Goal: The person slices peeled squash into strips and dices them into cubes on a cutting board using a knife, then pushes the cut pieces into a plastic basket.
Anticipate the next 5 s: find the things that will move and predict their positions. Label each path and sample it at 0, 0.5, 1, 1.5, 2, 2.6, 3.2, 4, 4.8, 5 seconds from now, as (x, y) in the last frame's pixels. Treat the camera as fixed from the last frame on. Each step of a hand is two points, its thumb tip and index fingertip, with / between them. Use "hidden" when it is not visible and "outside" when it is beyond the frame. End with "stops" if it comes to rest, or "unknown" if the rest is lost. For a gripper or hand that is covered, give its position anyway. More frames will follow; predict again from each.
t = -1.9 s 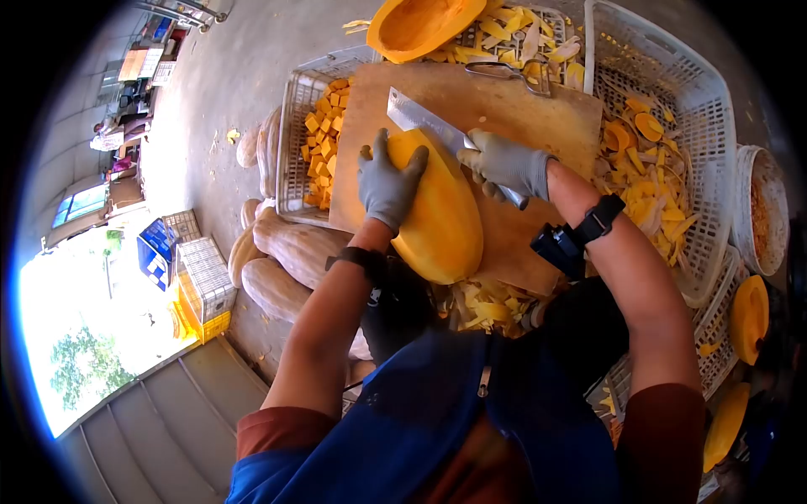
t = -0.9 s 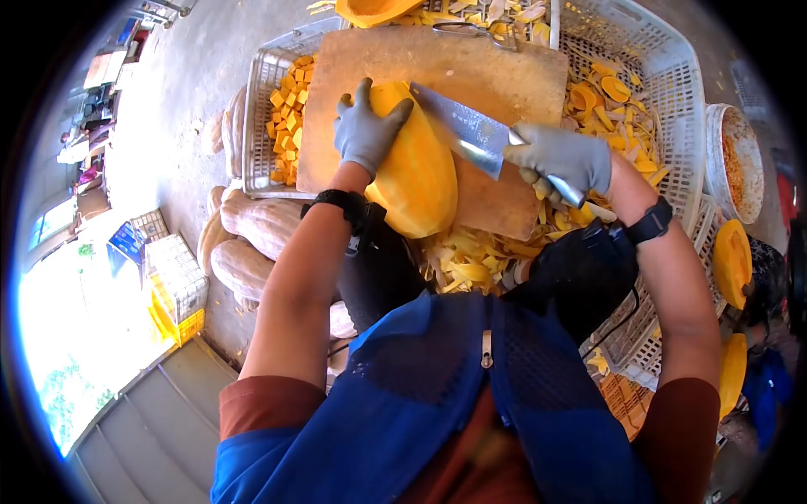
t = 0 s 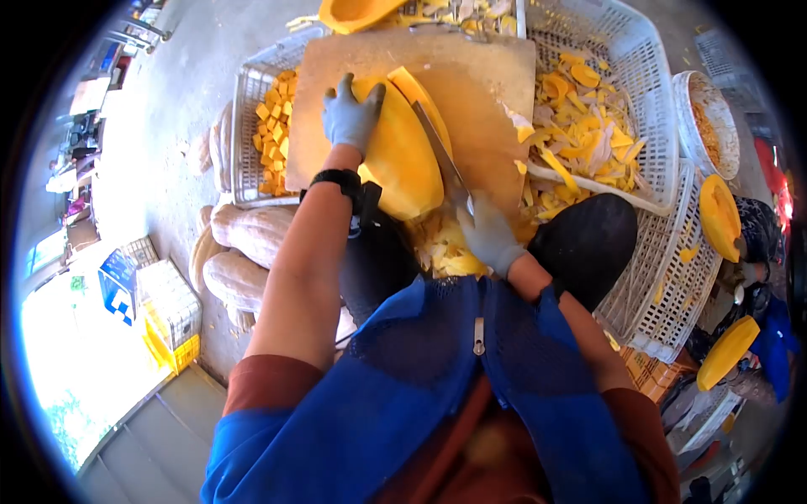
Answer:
steel cleaver knife: (441, 154) (401, 92) (371, 88) (389, 81) (382, 75) (421, 142) (425, 161) (403, 130) (367, 102) (362, 105)
peeled squash half: (398, 154) (392, 148) (387, 155) (397, 141) (395, 136) (394, 133) (389, 133) (352, 139) (376, 138) (375, 139)
curved peeled squash strip: hidden hidden hidden hidden hidden hidden (419, 113) (424, 101) (435, 93) (435, 93)
left hand: (382, 88)/(350, 74) (365, 98)/(339, 85) (368, 100)/(341, 87) (376, 81)/(350, 69) (385, 85)/(358, 69) (380, 84)/(355, 70) (379, 85)/(354, 70) (364, 132)/(315, 138) (362, 106)/(336, 92) (363, 106)/(336, 92)
right hand: (461, 208)/(471, 198) (422, 143)/(436, 136) (383, 121)/(398, 119) (398, 110)/(409, 111) (389, 95)/(401, 108) (443, 192)/(458, 189) (432, 212)/(443, 201) (425, 174)/(438, 169) (384, 144)/(398, 148) (374, 144)/(389, 148)

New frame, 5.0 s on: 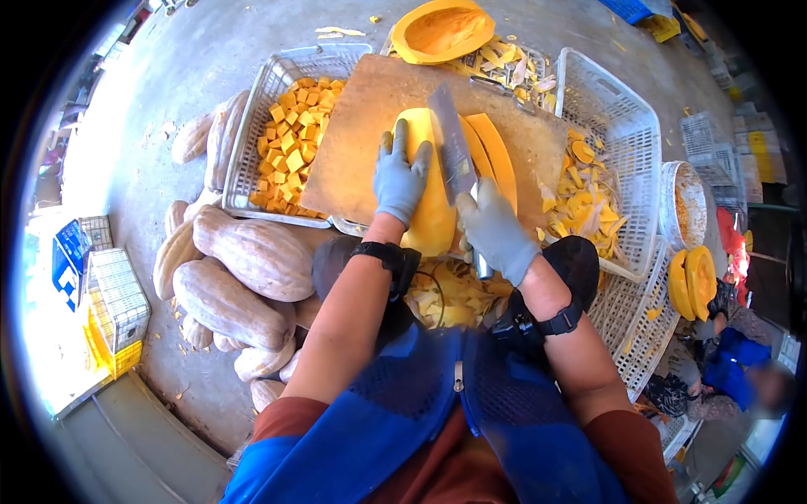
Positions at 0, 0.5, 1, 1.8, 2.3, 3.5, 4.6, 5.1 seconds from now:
steel cleaver knife: (454, 151) (440, 134) (456, 168) (437, 232) (462, 196) (451, 255) (469, 210) (449, 158)
peeled squash half: (429, 183) (430, 185) (432, 187) (420, 183) (434, 183) (410, 198) (398, 170) (409, 176)
curved peeled squash strip: hidden hidden hidden (459, 193) (459, 193) (459, 193) (452, 147) (453, 131)
right hand: (459, 193)/(466, 201) (449, 179)/(456, 179) (467, 193)/(473, 202) (434, 274)/(443, 264) (469, 242)/(479, 236) (461, 290)/(472, 275) (477, 256)/(488, 251) (468, 218)/(478, 202)

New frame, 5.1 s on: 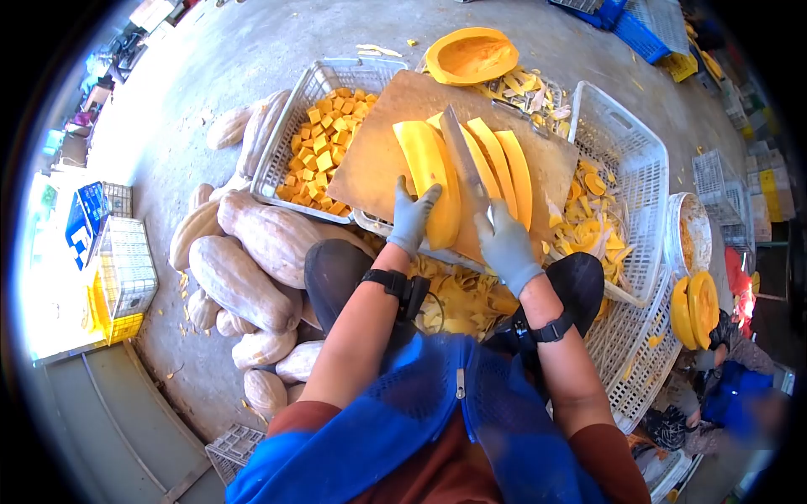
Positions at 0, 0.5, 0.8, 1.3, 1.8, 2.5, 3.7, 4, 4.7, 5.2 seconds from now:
steel cleaver knife: (465, 161) (457, 138) (438, 137) (427, 142) (421, 140) (408, 142) (410, 133) (430, 164) (440, 211) (455, 219)
left hand: (439, 186)/(405, 175) (411, 149)/(392, 145) (400, 152)/(387, 145) (396, 152)/(383, 150) (394, 155)/(380, 151) (397, 155)/(385, 150) (406, 157)/(389, 149) (405, 152)/(387, 148) (405, 153)/(393, 146) (406, 148)/(394, 140)
right hand: (477, 216)/(488, 205) (468, 189)/(478, 185) (454, 178)/(463, 174) (444, 179)/(454, 177) (436, 181)/(449, 174) (424, 172)/(441, 174) (416, 162)/(427, 165) (444, 181)/(457, 189) (448, 237)/(462, 237) (465, 267)/(476, 260)

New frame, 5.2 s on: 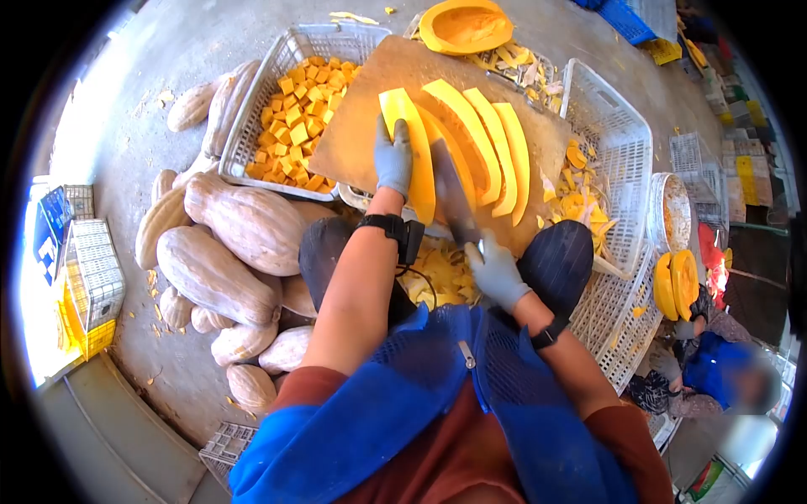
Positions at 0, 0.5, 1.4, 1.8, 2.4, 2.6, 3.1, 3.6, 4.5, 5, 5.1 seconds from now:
steel cleaver knife: (454, 195) (450, 122) (378, 100) (348, 113) (346, 163) (429, 144) (385, 111) (495, 195) (449, 113) (435, 138) (445, 132)
peeled squash half: (414, 155) (392, 123) (354, 147) (353, 155) (371, 140) (376, 136) hidden hidden hidden hidden hidden
thick peeled squash strip: (450, 149) (450, 149) (450, 149) (450, 149) (450, 149) (450, 149) (450, 149) (458, 127) (396, 116) (391, 120) (388, 123)
left hand: (402, 119)/(385, 109) (390, 135)/(391, 103) (309, 170)/(311, 161) (318, 179)/(311, 165) (324, 184)/(325, 183) (322, 166)/(318, 156) (324, 133)/(288, 115) (449, 144)/(427, 120) (341, 154)/(342, 116) (337, 157)/(345, 120) (337, 161)/(345, 124)
right hand: (467, 245)/(477, 237) (467, 180)/(474, 168) (404, 158)/(415, 153) (381, 170)/(391, 161) (389, 194)/(397, 184) (436, 194)/(444, 184) (404, 167)/(412, 157) (505, 254)/(512, 244) (458, 148)/(464, 147) (455, 173)/(465, 170) (465, 178)/(476, 175)

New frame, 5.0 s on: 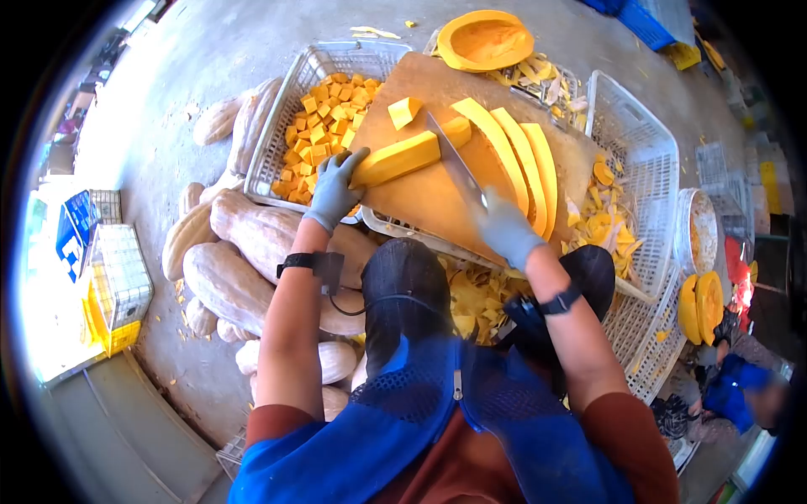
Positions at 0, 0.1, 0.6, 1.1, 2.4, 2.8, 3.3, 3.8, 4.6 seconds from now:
steel cleaver knife: (456, 164) (465, 160) (447, 172) (434, 124) (377, 133) (405, 154) (405, 139) (386, 149) (405, 141)
thick peeled squash strip: (406, 154) (405, 156) (412, 180) (411, 179) (376, 164) (352, 172) hidden hidden hidden
left hand: (359, 182)/(366, 145) (358, 186)/(365, 149) (384, 204)/(383, 168) (390, 200)/(387, 163) (379, 178)/(366, 163) (356, 174)/(344, 171) (378, 160)/(372, 131) (371, 153)/(357, 132) (380, 178)/(375, 165)
right hand: (477, 200)/(487, 197) (485, 208)/(497, 205) (468, 218)/(480, 215) (456, 203)/(468, 197) (412, 190)/(424, 182) (431, 207)/(441, 200) (422, 196)/(432, 179) (406, 190)/(417, 186) (431, 202)/(439, 186)

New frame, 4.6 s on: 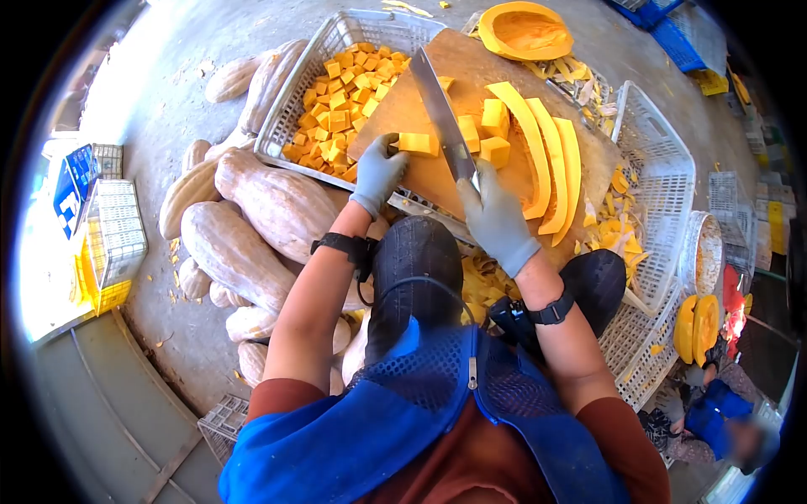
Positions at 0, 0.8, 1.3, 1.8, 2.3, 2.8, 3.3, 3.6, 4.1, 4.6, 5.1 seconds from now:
steel cleaver knife: (443, 116) (509, 112) (459, 142) (469, 139) (446, 95) (524, 190) (506, 131) (470, 151) (512, 164) (456, 117) (601, 194)
orange squash chunk: (496, 151) (496, 151) (496, 151) (496, 151) (496, 151) (494, 153) (473, 153) (465, 153) hidden hidden hidden
orange squash chunk: (496, 118) (496, 118) (496, 118) (496, 118) (496, 118) (496, 118) (496, 118) (496, 118) (490, 113) (427, 103) hidden
left hand: (405, 151)/(400, 137) (464, 155)/(464, 115) (442, 156)/(431, 130) (437, 167)/(455, 147) (417, 117)/(407, 92) (490, 151)/(480, 127) (455, 160)/(445, 133) (462, 166)/(457, 136) (474, 172)/(496, 159) (440, 159)/(449, 144) (540, 153)/(528, 113)
right hand: (461, 182)/(471, 168) (508, 179)/(514, 176) (468, 192)/(478, 192) (468, 188)/(478, 185) (452, 152)/(454, 151) (522, 246)/(528, 237) (496, 204)/(507, 198) (476, 202)/(485, 201) (509, 217)/(516, 208) (462, 163)/(468, 157) (584, 236)/(589, 232)

